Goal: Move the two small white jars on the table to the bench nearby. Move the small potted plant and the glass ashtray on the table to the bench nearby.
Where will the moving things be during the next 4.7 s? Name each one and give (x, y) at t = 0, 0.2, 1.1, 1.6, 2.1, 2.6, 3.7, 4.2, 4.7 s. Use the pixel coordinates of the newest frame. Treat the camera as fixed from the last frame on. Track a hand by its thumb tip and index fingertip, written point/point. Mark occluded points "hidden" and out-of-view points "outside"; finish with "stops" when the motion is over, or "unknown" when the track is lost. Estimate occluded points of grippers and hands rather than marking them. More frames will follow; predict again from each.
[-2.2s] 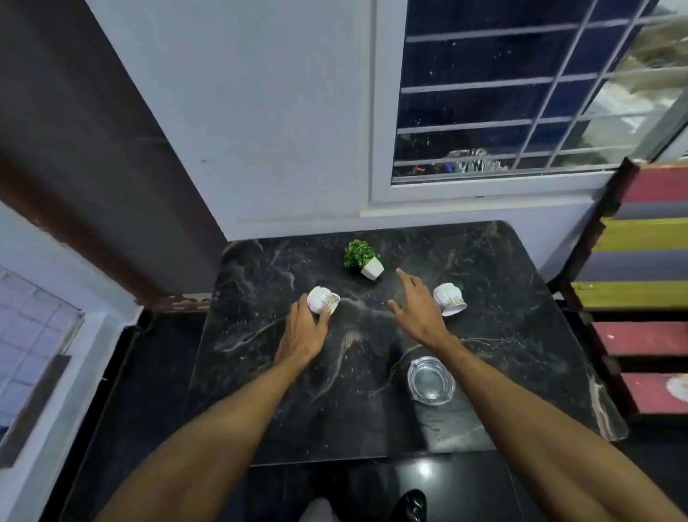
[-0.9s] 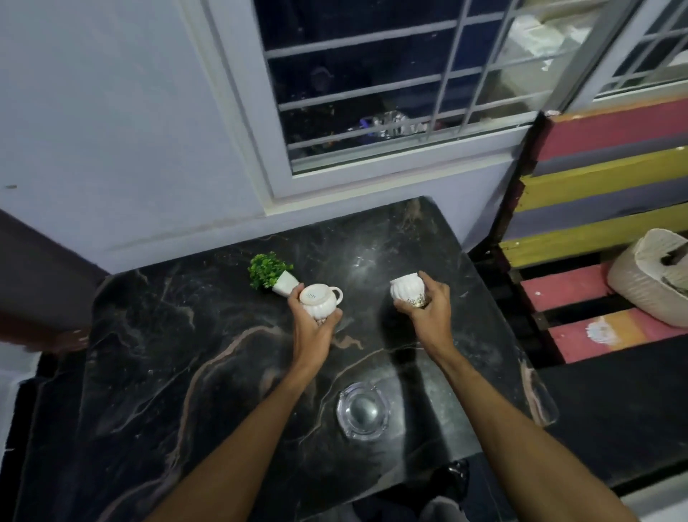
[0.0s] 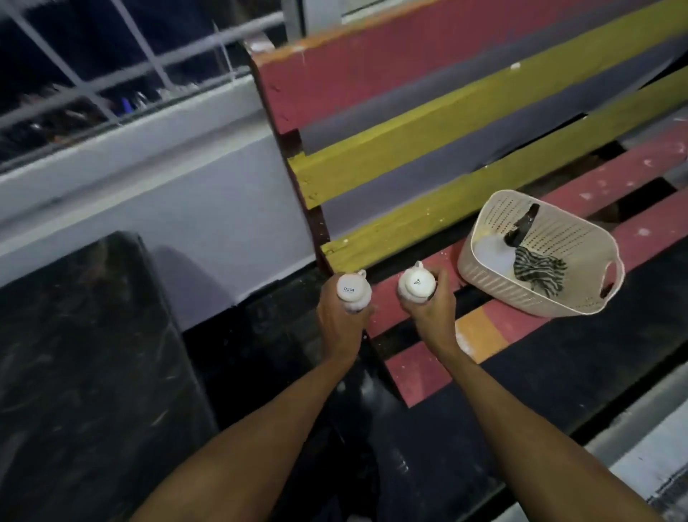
small white jar with handle: (353, 291) (369, 296) (376, 303) stops
small potted plant: outside outside outside outside outside outside outside outside (364, 390)
glass ashtray: outside outside outside outside outside outside outside outside (446, 409)
left hand: (377, 307)/(347, 280) (393, 310)/(363, 288) (395, 321)/(361, 290) (292, 418)/(238, 360) outside outside outside outside (384, 424)/(359, 398)
right hand: (399, 297)/(422, 281) (411, 299)/(427, 277) (413, 311)/(435, 274) (324, 398)/(348, 344) outside outside outside outside (491, 420)/(480, 392)

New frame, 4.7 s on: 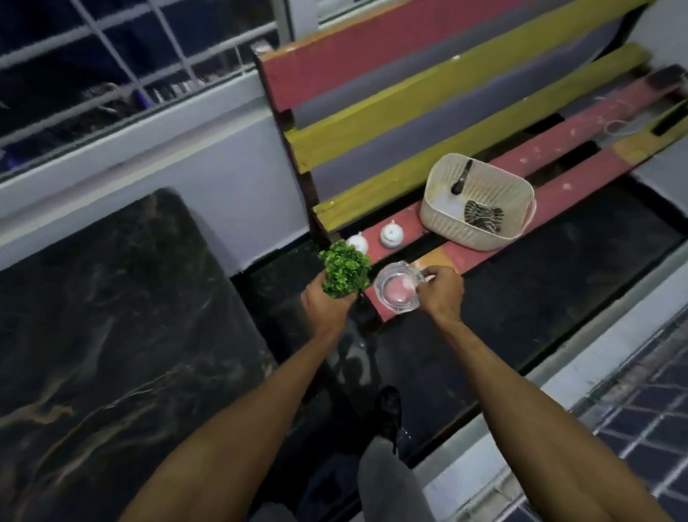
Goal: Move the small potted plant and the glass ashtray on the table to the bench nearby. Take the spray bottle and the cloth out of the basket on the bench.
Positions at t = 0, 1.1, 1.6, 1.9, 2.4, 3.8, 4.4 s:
small potted plant: (343, 270) (394, 285) (392, 296) (392, 297) (394, 291) stops
glass ashtray: (399, 287) (423, 277) stops
white spray bottle with black nozzle: (451, 198) (451, 198) (451, 198) (451, 198) (451, 198) (461, 190) (347, 229)
striped cloth: (484, 216) (484, 216) (484, 216) (484, 216) (484, 216) (481, 202) (408, 180)
left hand: (357, 291)/(341, 279) (403, 301)/(384, 286) (399, 310)/(385, 297) (402, 315)/(380, 296) (393, 321)/(377, 287) (466, 187)/(462, 174) (346, 192)/(339, 184)
right hand: (425, 286)/(420, 274) (441, 282)/(438, 276) (438, 283)/(436, 277) (431, 287)/(437, 278) (446, 289)/(461, 273) (490, 206)/(482, 200) (425, 193)/(411, 174)

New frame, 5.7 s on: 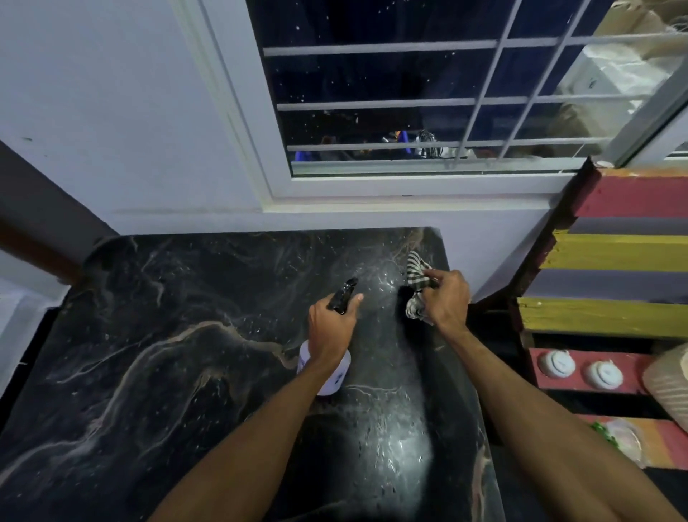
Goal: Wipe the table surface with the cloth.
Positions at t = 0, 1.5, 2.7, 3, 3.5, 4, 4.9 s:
white spray bottle with black nozzle: (328, 350) (303, 294) (288, 365) (236, 360) (146, 335) (90, 319) (172, 351)
striped cloth: (418, 280) (390, 240) (379, 277) (333, 278) (254, 253) (171, 255) (253, 302)
left hand: (360, 296)/(347, 317) (337, 252)/(323, 266) (316, 306)/(302, 329) (262, 304)/(247, 324) (174, 283)/(160, 301) (108, 264)/(106, 278) (202, 300)/(192, 315)
right hand: (436, 293)/(427, 271) (394, 261)/(388, 239) (386, 298)/(378, 277) (335, 301)/(331, 279) (263, 271)/(258, 253) (181, 265)/(168, 250) (271, 321)/(248, 300)

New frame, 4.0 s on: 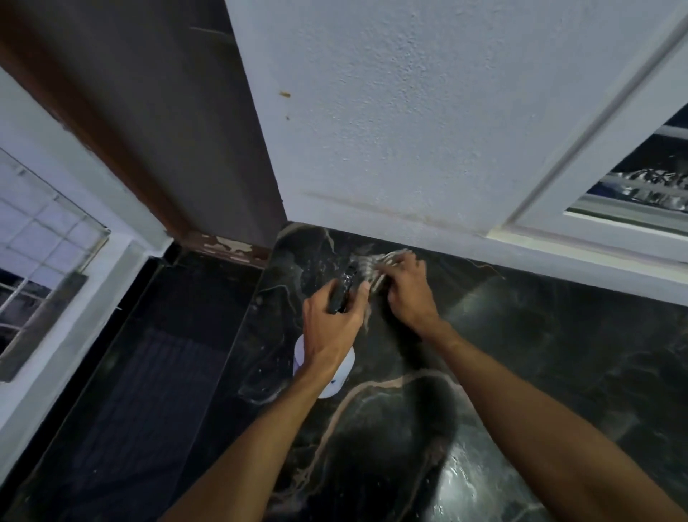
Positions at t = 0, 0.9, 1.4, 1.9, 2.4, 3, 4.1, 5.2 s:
white spray bottle with black nozzle: (328, 348) (439, 427) (459, 498) (291, 439) (225, 356) (211, 363) outside outside
striped cloth: (378, 267) (498, 364) (550, 390) (388, 329) (318, 244) (277, 263) (302, 373) (346, 481)
left hand: (364, 284)/(360, 301) (485, 366)/(472, 384) (494, 403)/(482, 437) (323, 350)/(316, 382) (261, 284)/(251, 304) (249, 294)/(238, 314) (242, 518)/outside outside
right hand: (396, 286)/(378, 262) (526, 398)/(493, 360) (578, 420)/(550, 384) (412, 350)/(391, 322) (320, 270)/(313, 245) (289, 286)/(269, 263) (327, 400)/(300, 375) (384, 509)/(352, 472)

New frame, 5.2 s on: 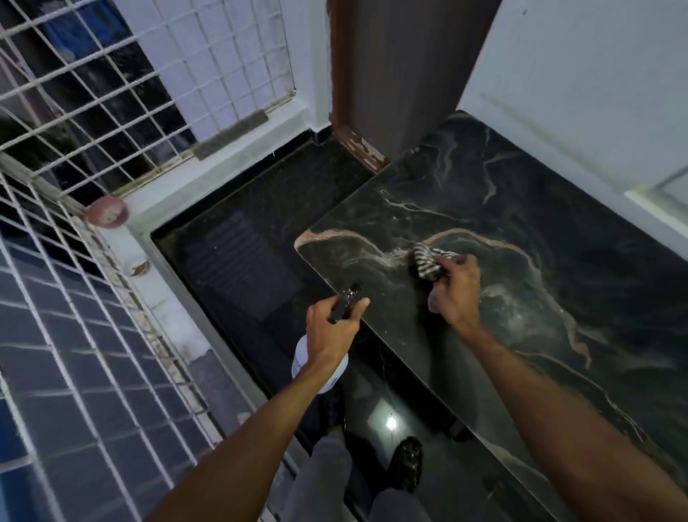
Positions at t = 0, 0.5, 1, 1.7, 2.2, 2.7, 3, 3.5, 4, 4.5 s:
white spray bottle with black nozzle: (324, 349) (383, 406) (350, 366) (308, 281) (419, 357) (479, 439) (445, 413) (390, 367) (465, 447) outside
striped cloth: (432, 262) (493, 320) (390, 291) (415, 194) (544, 322) (627, 412) (558, 355) (446, 332) (566, 458) outside
left hand: (367, 301)/(349, 324) (426, 348)/(410, 375) (387, 309)/(374, 332) (347, 239)/(337, 250) (480, 330)/(457, 341) (540, 400)/(517, 423) (493, 368)/(476, 393) (440, 333)/(423, 349) (532, 428)/(508, 443) outside
right hand: (450, 287)/(438, 261) (505, 348)/(494, 321) (410, 304)/(387, 286) (419, 218)/(414, 199) (546, 354)/(545, 324) (630, 443)/(627, 411) (561, 385)/(558, 352) (445, 365)/(436, 327) (562, 495)/(571, 457) outside

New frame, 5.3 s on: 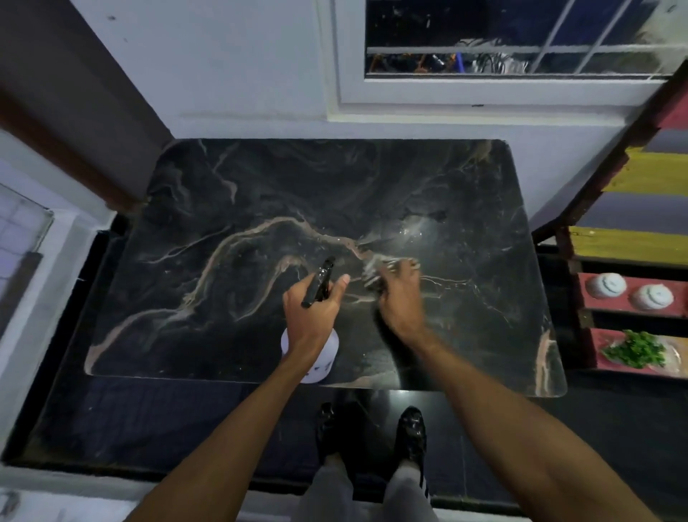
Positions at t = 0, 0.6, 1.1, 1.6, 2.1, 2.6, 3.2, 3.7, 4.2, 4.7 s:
white spray bottle with black nozzle: (312, 336) (302, 354) (408, 371) (462, 348) (385, 287) (260, 250) (211, 253) (298, 220) (347, 194) (409, 213)
striped cloth: (382, 270) (419, 300) (492, 334) (541, 307) (485, 241) (355, 199) (277, 199) (371, 179) (410, 141) (478, 186)
left hand: (343, 277)/(332, 302) (340, 297)/(326, 321) (453, 320)/(435, 343) (499, 297)/(486, 322) (420, 238)/(408, 257) (288, 202)/(276, 222) (234, 203)/(226, 219) (325, 176)/(313, 194) (368, 156)/(363, 166) (437, 169)/(421, 190)
right hand: (387, 289)/(374, 265) (428, 328)/(420, 300) (498, 364)/(486, 327) (550, 333)/(538, 304) (493, 263)/(488, 240) (360, 222)/(353, 202) (291, 215)/(275, 197) (382, 197)/(369, 179) (420, 157)/(409, 138) (489, 207)/(473, 184)

